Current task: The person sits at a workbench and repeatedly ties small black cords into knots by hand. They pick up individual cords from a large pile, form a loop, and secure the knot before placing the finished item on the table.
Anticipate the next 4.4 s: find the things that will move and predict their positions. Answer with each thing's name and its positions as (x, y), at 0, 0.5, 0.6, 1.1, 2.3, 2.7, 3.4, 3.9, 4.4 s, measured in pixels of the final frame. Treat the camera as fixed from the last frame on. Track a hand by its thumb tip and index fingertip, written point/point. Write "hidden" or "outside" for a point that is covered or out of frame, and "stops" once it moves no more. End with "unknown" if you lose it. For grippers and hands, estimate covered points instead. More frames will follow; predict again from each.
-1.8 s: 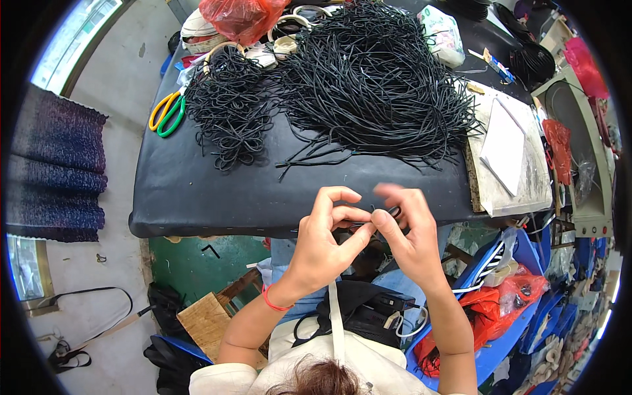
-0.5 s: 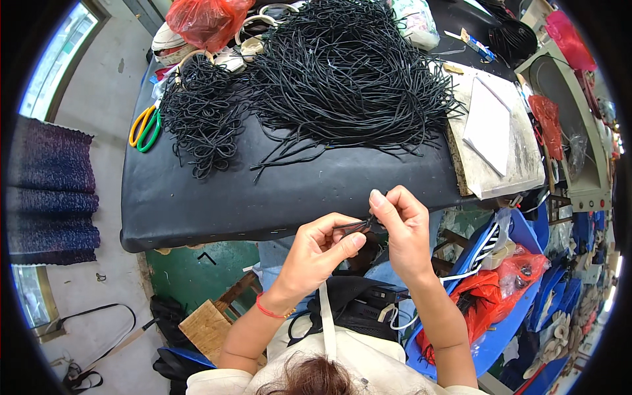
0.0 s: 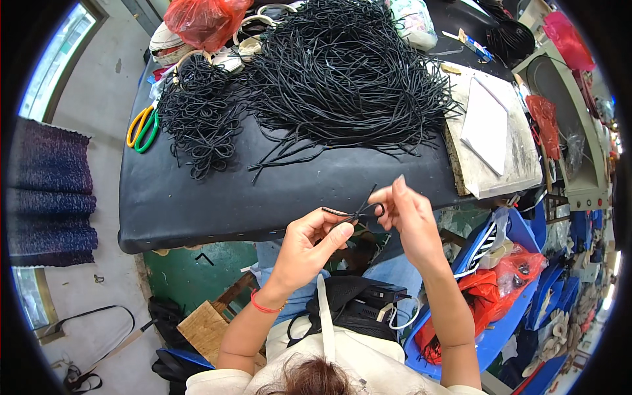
short black cord: (357, 213) (363, 227) (366, 229) (365, 201) (365, 207) (355, 222) hidden hidden hidden
short black cord: (291, 162) (291, 162) (291, 162) (291, 162) (291, 162) (291, 162) (285, 191) (312, 171) (297, 195)
left hand: (349, 230)/(353, 220) (361, 236)/(361, 227) (363, 238)/(360, 230) (364, 209)/(367, 188) (353, 212)/(358, 203) (346, 227)/(348, 219) (267, 206)/(269, 194) (309, 180)/(319, 175) (288, 175)/(297, 177)
right hand: (389, 183)/(372, 201) (369, 210)/(368, 211) (366, 209)/(370, 212) (389, 188)/(381, 192) (374, 199)/(366, 198) (357, 200)/(357, 204) (301, 191)/(301, 182) (331, 186)/(327, 172) (343, 198)/(342, 187)

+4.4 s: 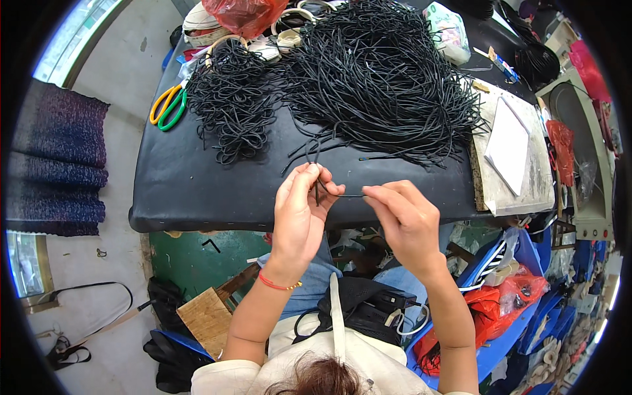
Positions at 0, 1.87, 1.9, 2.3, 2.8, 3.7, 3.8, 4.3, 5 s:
short black cord: (326, 192) (362, 209) (364, 212) (377, 229) (379, 226) (389, 226) (386, 221) (378, 208) (380, 210)
left hand: (321, 171)/(330, 173) (364, 219)/(353, 187) (364, 222)/(355, 189) (378, 240)/(371, 201) (372, 232)/(369, 216) (383, 238)/(383, 231) (381, 233)/(381, 229) (374, 211)/(375, 218) (372, 212)/(375, 215)
right hand: (372, 200)/(373, 188) (372, 205)/(381, 197) (373, 206)/(380, 199) (381, 196)/(380, 205) (401, 196)/(393, 219) (389, 195)/(399, 219) (388, 192)/(397, 216) (386, 216)/(382, 214) (403, 198)/(387, 204)

